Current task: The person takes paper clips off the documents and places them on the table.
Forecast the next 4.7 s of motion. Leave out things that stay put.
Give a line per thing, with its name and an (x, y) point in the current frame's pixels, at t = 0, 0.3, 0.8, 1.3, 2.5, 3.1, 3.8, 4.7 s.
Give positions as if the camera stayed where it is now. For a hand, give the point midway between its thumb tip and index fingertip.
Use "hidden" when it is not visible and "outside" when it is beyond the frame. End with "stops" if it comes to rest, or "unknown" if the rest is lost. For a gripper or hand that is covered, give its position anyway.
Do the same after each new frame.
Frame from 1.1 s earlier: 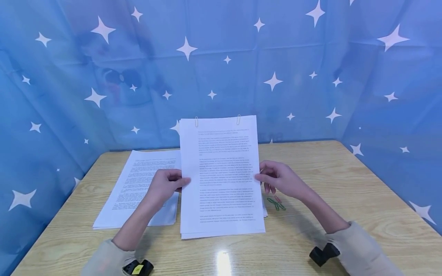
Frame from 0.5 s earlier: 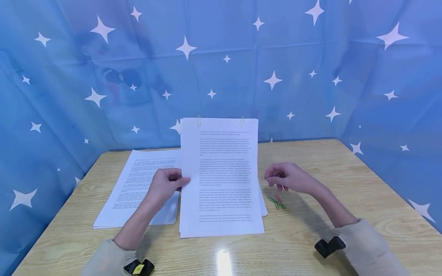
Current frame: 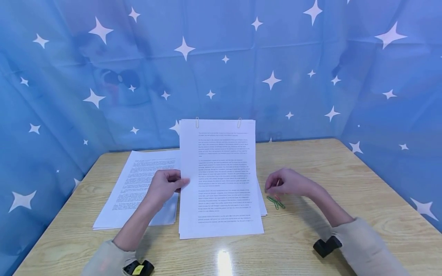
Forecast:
stack of printed white pages: (220, 178) (220, 179) (224, 186) (227, 201) (222, 192) stops
yellow paper clip: (239, 123) (239, 123) (251, 134) (267, 152) (275, 164) (272, 186) (270, 193) (272, 194)
yellow paper clip: (197, 123) (197, 123) (208, 129) (223, 140) (208, 132) stops
left hand: (193, 181) (193, 181) (197, 186) (200, 194) (194, 188) stops
right hand: (274, 192) (274, 192) (272, 160) (276, 151) (283, 160) (278, 183) (278, 191) (279, 171)

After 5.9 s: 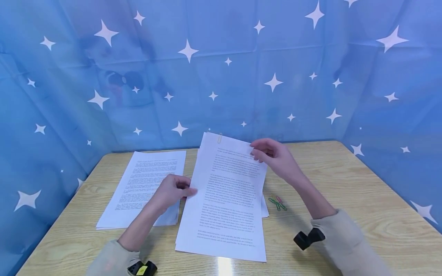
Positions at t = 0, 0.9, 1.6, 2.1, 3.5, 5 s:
yellow paper clip: (220, 139) (224, 143) (230, 147) (236, 138) (269, 162) (271, 200)
right hand: (257, 150) (233, 140) (236, 144) (245, 136) (274, 162) (279, 200)

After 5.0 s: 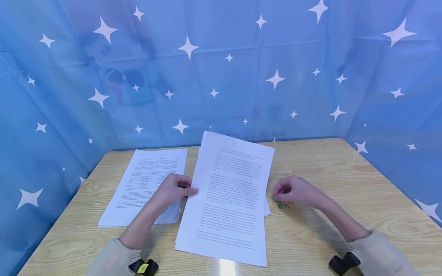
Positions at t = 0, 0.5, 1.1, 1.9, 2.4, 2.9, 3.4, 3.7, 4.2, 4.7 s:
stack of printed white pages: (229, 196) (228, 195) (226, 187) (227, 178) (236, 175) (252, 170) (271, 168) (283, 167) (300, 168) (311, 169)
left hand: (202, 191) (201, 190) (200, 184) (200, 180) (208, 180) (224, 176) (247, 171) (258, 171) (273, 172) (284, 173)
right hand: (280, 199) (282, 185) (269, 181) (266, 177) (275, 173) (289, 164) (307, 159) (317, 156) (331, 152) (342, 153)

